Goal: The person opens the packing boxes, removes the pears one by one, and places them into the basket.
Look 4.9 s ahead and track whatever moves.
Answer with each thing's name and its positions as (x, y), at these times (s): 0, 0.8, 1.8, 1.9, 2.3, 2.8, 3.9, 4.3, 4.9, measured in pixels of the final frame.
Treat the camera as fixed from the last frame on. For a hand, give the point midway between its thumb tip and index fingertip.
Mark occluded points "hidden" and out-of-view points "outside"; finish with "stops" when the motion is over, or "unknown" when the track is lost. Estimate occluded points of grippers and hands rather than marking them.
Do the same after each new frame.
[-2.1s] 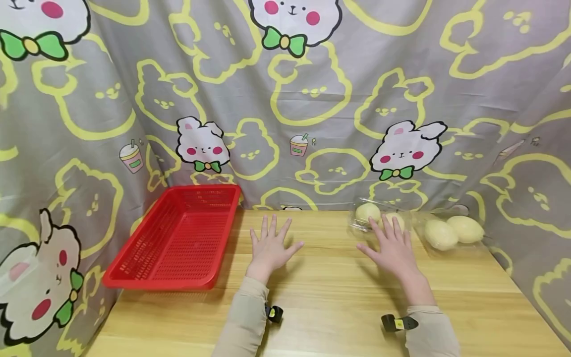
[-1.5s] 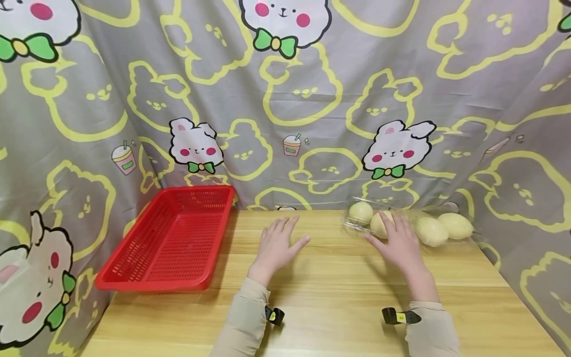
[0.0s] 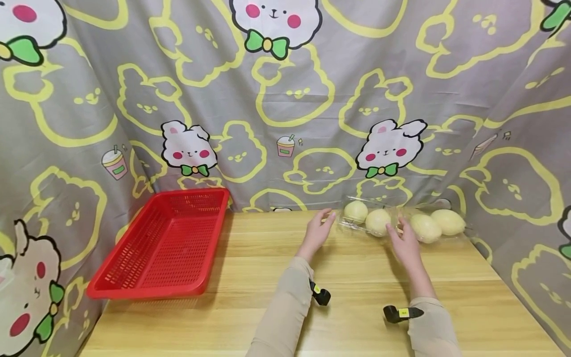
clear plastic box with two pears: (367, 218) (367, 218) (349, 222) (347, 222) (338, 226) (327, 231) (311, 239) stops
left hand: (334, 211) (343, 213) (325, 220) (322, 221) (313, 226) (301, 233) (278, 240) (279, 245) (282, 248)
right hand: (398, 221) (398, 224) (377, 226) (375, 226) (366, 227) (355, 233) (340, 239) (341, 238) (353, 232)

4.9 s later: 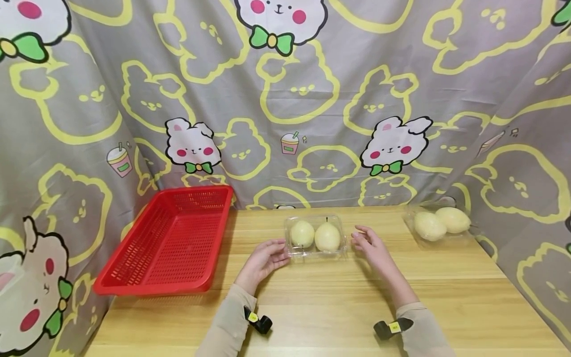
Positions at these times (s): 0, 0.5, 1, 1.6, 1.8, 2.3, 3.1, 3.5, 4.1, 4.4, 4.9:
right hand: (357, 230) (360, 228) (361, 223) (329, 238) (318, 247) (310, 259) (309, 261) (310, 262) (312, 259) (309, 256) (307, 254)

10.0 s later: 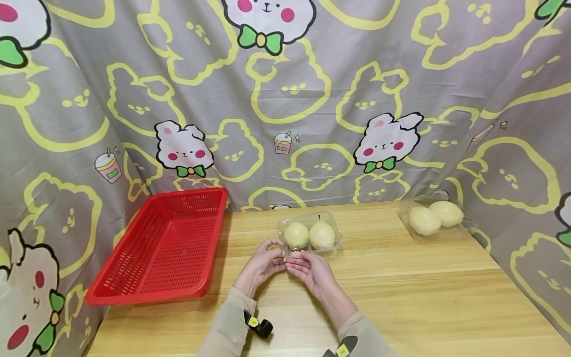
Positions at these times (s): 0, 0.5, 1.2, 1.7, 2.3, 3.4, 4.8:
left hand: (284, 250) (284, 252) (285, 254) (284, 254) (283, 252) (275, 246) (290, 234)
right hand: (298, 254) (294, 256) (296, 253) (294, 254) (302, 253) (316, 248) (344, 239)

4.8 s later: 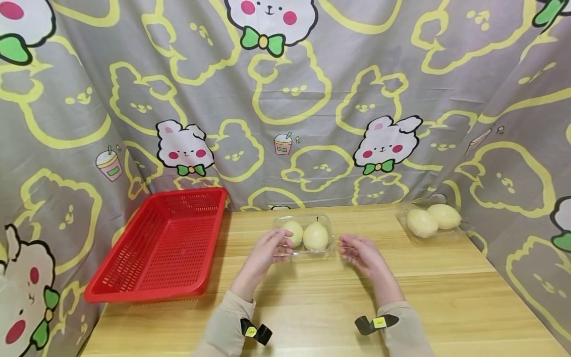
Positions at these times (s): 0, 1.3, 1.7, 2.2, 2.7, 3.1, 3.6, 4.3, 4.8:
left hand: (289, 234) (317, 260) (317, 261) (317, 259) (317, 258) (318, 259) (318, 260) (323, 261) (318, 263)
right hand: (342, 240) (339, 243) (339, 245) (336, 245) (336, 245) (336, 246) (333, 248) stops

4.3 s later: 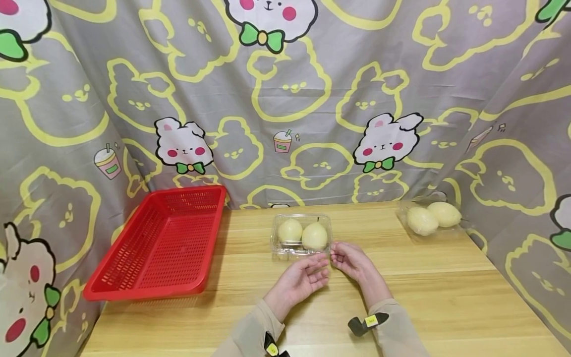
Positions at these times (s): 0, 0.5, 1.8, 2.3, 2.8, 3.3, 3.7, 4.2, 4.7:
left hand: (323, 259) (318, 261) (317, 256) (316, 252) (315, 253) (316, 253) (315, 253) (316, 253) (312, 247)

